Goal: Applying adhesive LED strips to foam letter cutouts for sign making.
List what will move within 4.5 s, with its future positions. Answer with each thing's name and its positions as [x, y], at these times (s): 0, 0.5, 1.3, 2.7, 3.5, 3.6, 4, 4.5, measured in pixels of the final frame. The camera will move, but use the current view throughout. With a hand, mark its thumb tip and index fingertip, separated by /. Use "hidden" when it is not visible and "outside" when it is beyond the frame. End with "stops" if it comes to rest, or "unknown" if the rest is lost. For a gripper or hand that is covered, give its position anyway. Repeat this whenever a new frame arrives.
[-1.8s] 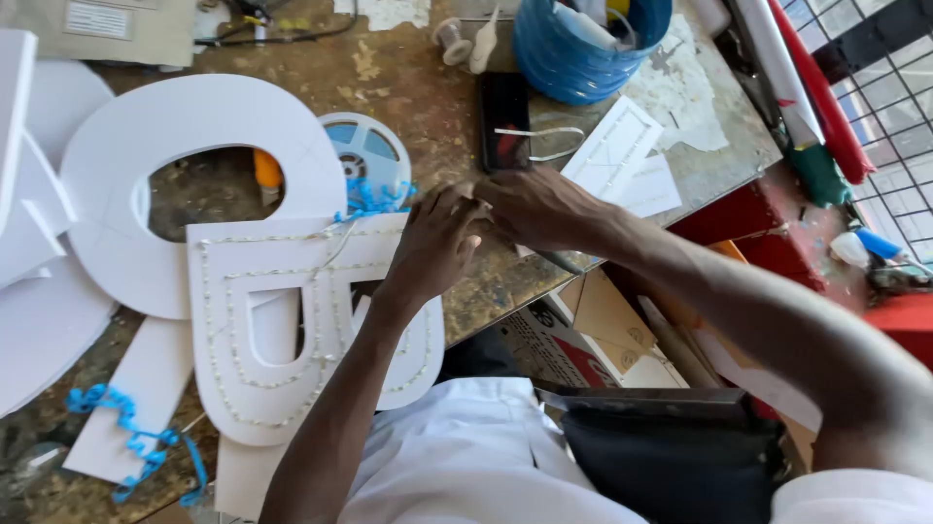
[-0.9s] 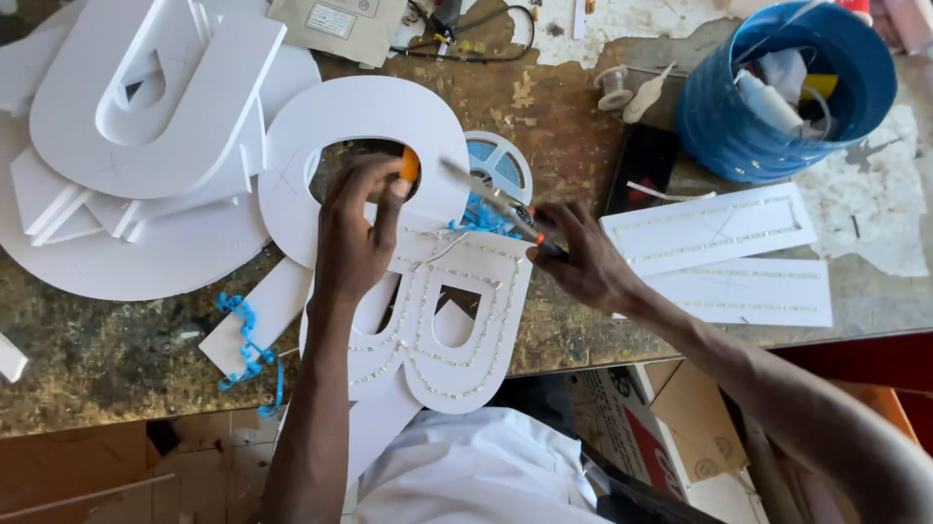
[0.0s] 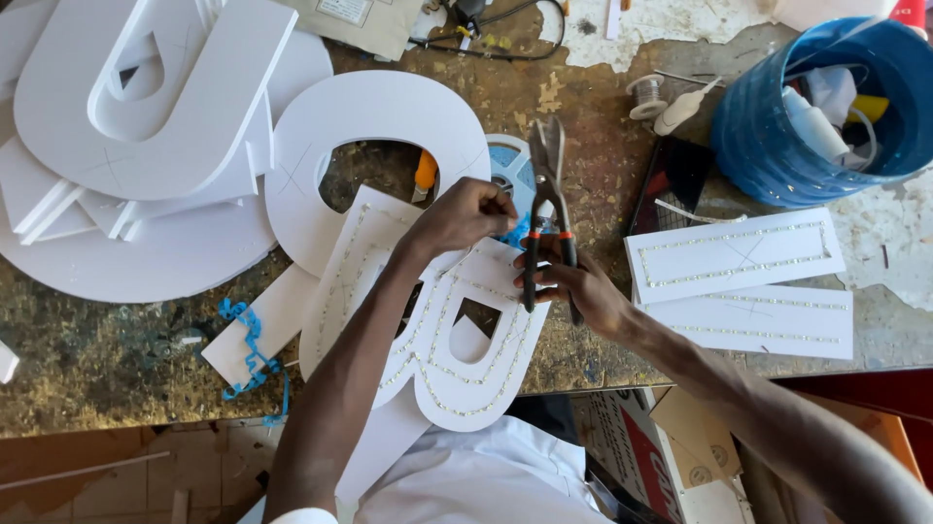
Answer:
metal snips with black and orange handles: [550, 204] [540, 198] [533, 178] [502, 284] stops
white foam letter B with LED strips: [426, 309] [428, 299] [439, 303] [462, 328] [466, 322] stops
left hand: [514, 226]/[518, 220] [519, 212]/[534, 195] [453, 229]/[451, 232] [439, 245]/[443, 243] stops
right hand: [534, 278]/[519, 246] [532, 282]/[512, 245] [526, 272]/[505, 218] [516, 325]/[526, 334] [504, 325]/[518, 327] stops

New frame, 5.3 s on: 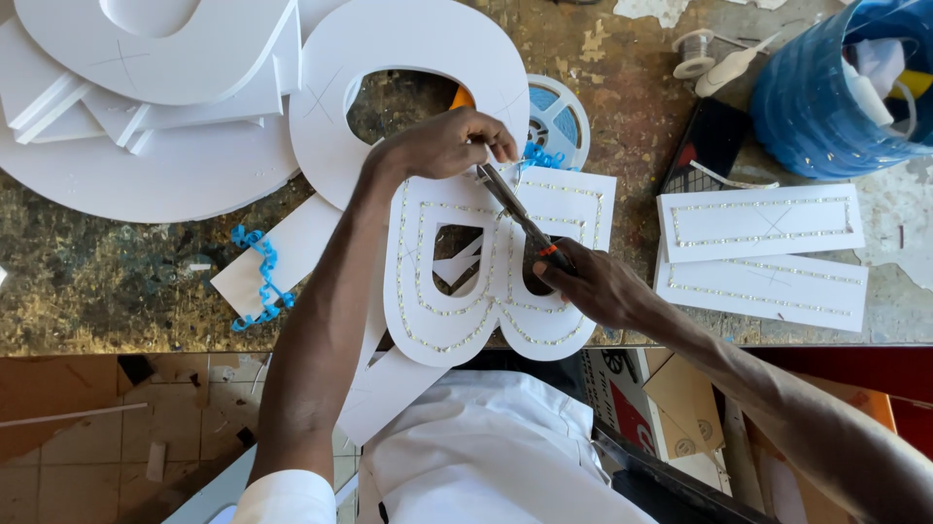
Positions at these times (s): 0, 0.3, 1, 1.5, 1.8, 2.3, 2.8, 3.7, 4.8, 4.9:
metal snips with black and orange handles: [526, 227] [533, 220] [537, 210] [537, 208] [541, 207] [589, 202] [588, 209] [616, 70] [586, 50] [586, 50]
white foam letter B with LED strips: [499, 263] [499, 263] [499, 263] [499, 263] [499, 263] [499, 263] [499, 263] [499, 263] [578, 261] [606, 260]
left hand: [488, 155]/[512, 159] [491, 174]/[520, 165] [495, 170]/[528, 155] [491, 167]/[525, 150] [490, 167]/[527, 143] [487, 177]/[524, 131] [505, 183]/[530, 130] [563, 112]/[604, 71] [515, 238]/[498, 168] [549, 237]/[530, 166]
right hand: [535, 265]/[547, 271] [546, 265]/[551, 271] [546, 254]/[557, 262] [545, 253]/[560, 256] [545, 250]/[563, 255] [593, 260]/[597, 250] [597, 265]/[603, 255] [610, 104]/[624, 98] [622, 242]/[650, 168] [649, 249]/[683, 175]

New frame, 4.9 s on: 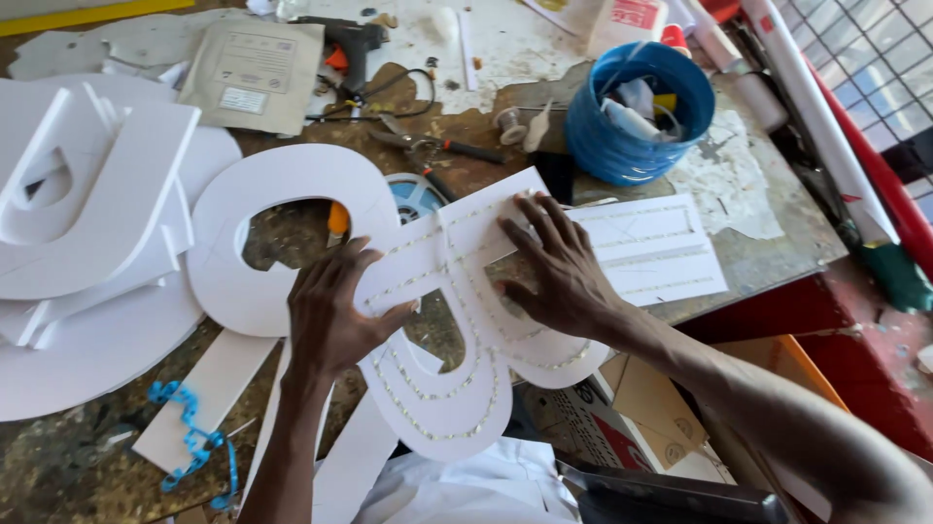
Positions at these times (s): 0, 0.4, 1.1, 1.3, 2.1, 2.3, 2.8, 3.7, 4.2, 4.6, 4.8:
white foam letter B with LED strips: [469, 306] [621, 250] [658, 238] [657, 226] stops
white foam letter O: [294, 237] [294, 237] [294, 237] [294, 237] [293, 227] [282, 246] [273, 248] [272, 259] stops
white and blue LED strip reel: [411, 202] [411, 202] [411, 202] [411, 202] [411, 202] [411, 202] [415, 216] [390, 249] [269, 245] [239, 260] [276, 255]
curly blue backing tape: [422, 242] [422, 242] [422, 242] [422, 242] [422, 242] [422, 242] [422, 255] [448, 339] [421, 340] [471, 318] [475, 313]
white LED strip with blue backing: hidden hidden hidden hidden hidden hidden hidden hidden [435, 287] [409, 225] [403, 239]
left hand: [417, 302]/[379, 252] [569, 202]/[568, 164] [572, 273]/[572, 219] [547, 270]/[555, 238] [370, 301]/[338, 232] [347, 338]/[323, 265] [335, 334]/[321, 290] [362, 273]/[375, 290] [272, 309]/[242, 295] [203, 295]/[180, 289] [251, 278]/[228, 276]
right hand: [504, 286]/[502, 222] [673, 232]/[681, 202] [568, 268]/[576, 233] [558, 293]/[563, 232] [436, 289]/[421, 273] [426, 247]/[419, 238] [427, 268]/[421, 256] [420, 289]/[395, 281] [434, 264]/[410, 224] [449, 233]/[442, 250] [443, 253]/[440, 270]

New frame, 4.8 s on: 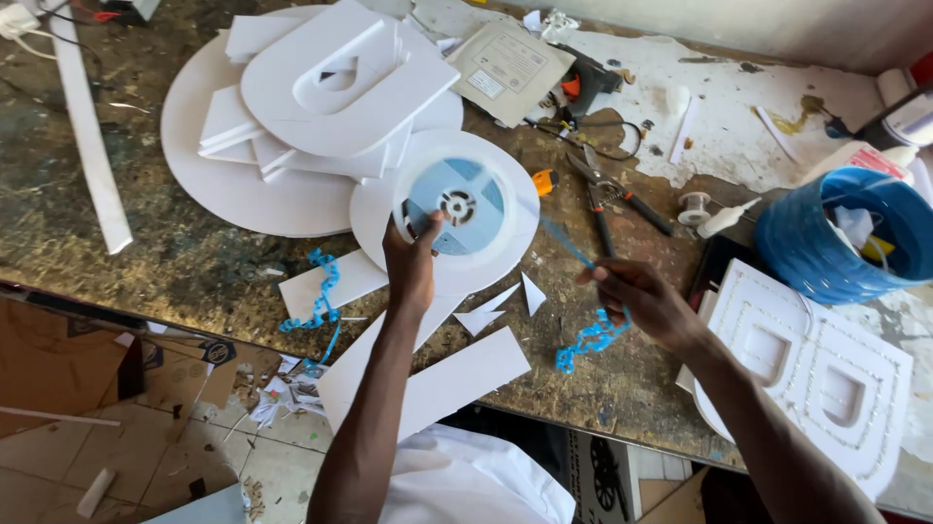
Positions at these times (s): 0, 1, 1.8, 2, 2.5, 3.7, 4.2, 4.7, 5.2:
white and blue LED strip reel: [455, 205] [475, 235] [476, 243] [481, 244] [484, 266] [399, 354] [574, 192] [535, 165] [566, 224]
curly blue backing tape: [589, 341] [618, 301] [598, 343] stops
white LED strip with blue backing: [570, 245] [508, 351] [543, 209] [521, 188] hidden [278, 307] [259, 268] [369, 248] [402, 270]
left hand: [443, 209]/[424, 199] [460, 231]/[480, 239] [474, 244]/[466, 229] [477, 260]/[442, 211] [426, 276]/[420, 227] [223, 300]/[266, 296] [199, 245]/[180, 218] [472, 230]/[458, 200] [517, 246]/[501, 218]
right hand: [598, 273]/[584, 287] [529, 355]/[515, 366] [542, 218]/[531, 208] [525, 194]/[519, 195] [530, 254]/[541, 265] [411, 297]/[384, 279] [579, 194]/[563, 184] [594, 215]/[584, 192] [619, 244]/[612, 228]

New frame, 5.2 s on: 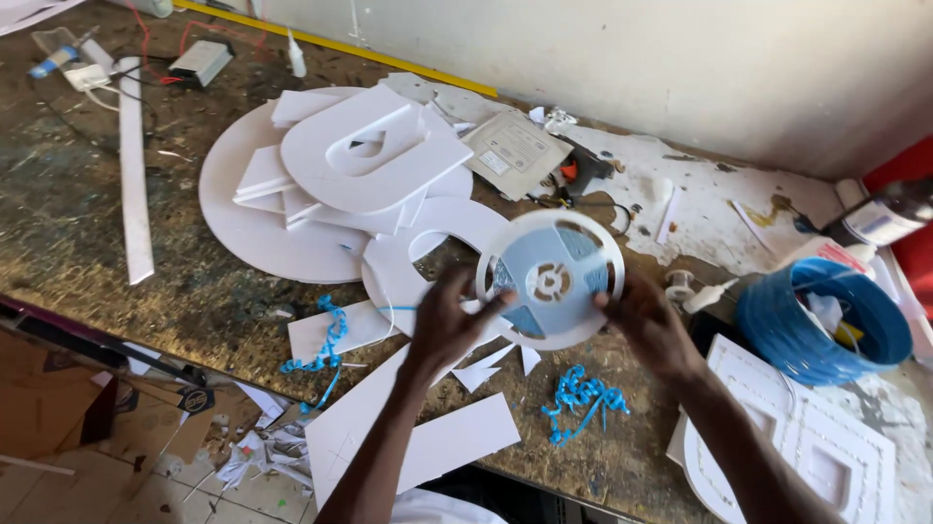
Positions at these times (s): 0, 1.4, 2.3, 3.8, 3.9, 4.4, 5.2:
white and blue LED strip reel: [550, 279] [461, 248] [472, 262] [374, 259] [408, 258] [377, 254] [489, 273]
white LED strip with blue backing: [401, 307] [677, 354] [629, 331] [615, 339] [613, 324] [612, 345] [616, 324]
left hand: [505, 292]/[492, 268] [468, 262]/[440, 242] [465, 270]/[448, 261] [409, 271]/[384, 258] [423, 276]/[397, 265] [403, 266]/[384, 258] [497, 287]/[475, 273]
right hand: [593, 296]/[588, 282] [560, 327]/[562, 290] [592, 349]/[580, 343] [644, 352]/[631, 334] [610, 346]/[605, 304] [617, 335]/[611, 317] [518, 350]/[509, 334]

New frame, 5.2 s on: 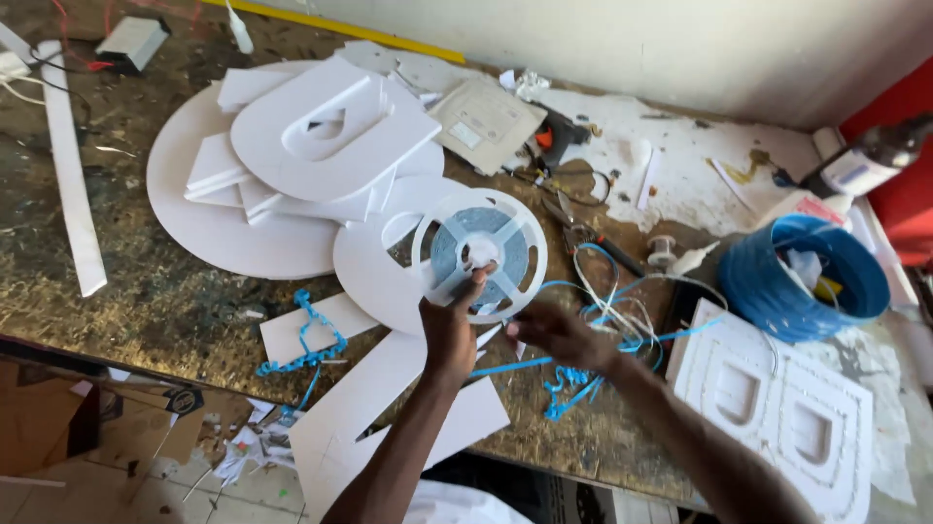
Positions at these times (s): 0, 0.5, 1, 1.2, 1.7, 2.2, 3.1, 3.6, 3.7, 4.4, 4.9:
white and blue LED strip reel: [478, 255] [483, 260] [473, 249] [491, 247] [501, 250] [477, 246] [392, 236] [469, 246] [411, 245] [349, 238] [473, 301]
white LED strip with blue backing: [612, 298] [613, 305] [590, 298] [622, 307] [625, 319] [616, 309] [598, 314] [615, 308] [609, 312] [602, 327] [606, 312]
left hand: [488, 268]/[464, 255] [491, 261]/[472, 265] [482, 271]/[455, 256] [495, 262]/[476, 249] [512, 268]/[494, 254] [484, 265]/[468, 251] [399, 260]/[374, 244] [480, 271]/[464, 259] [412, 264]/[398, 256] [366, 258]/[345, 247] [451, 295]/[446, 289]
right hand: [514, 331]/[504, 316] [522, 338]/[515, 309] [573, 332]/[581, 272] [571, 324]/[555, 333] [525, 314]/[508, 321] [537, 314]/[534, 271] [619, 317]/[603, 320] [533, 332]/[530, 354] [588, 337]/[581, 346] [634, 309]/[619, 321] [517, 316]/[514, 330]

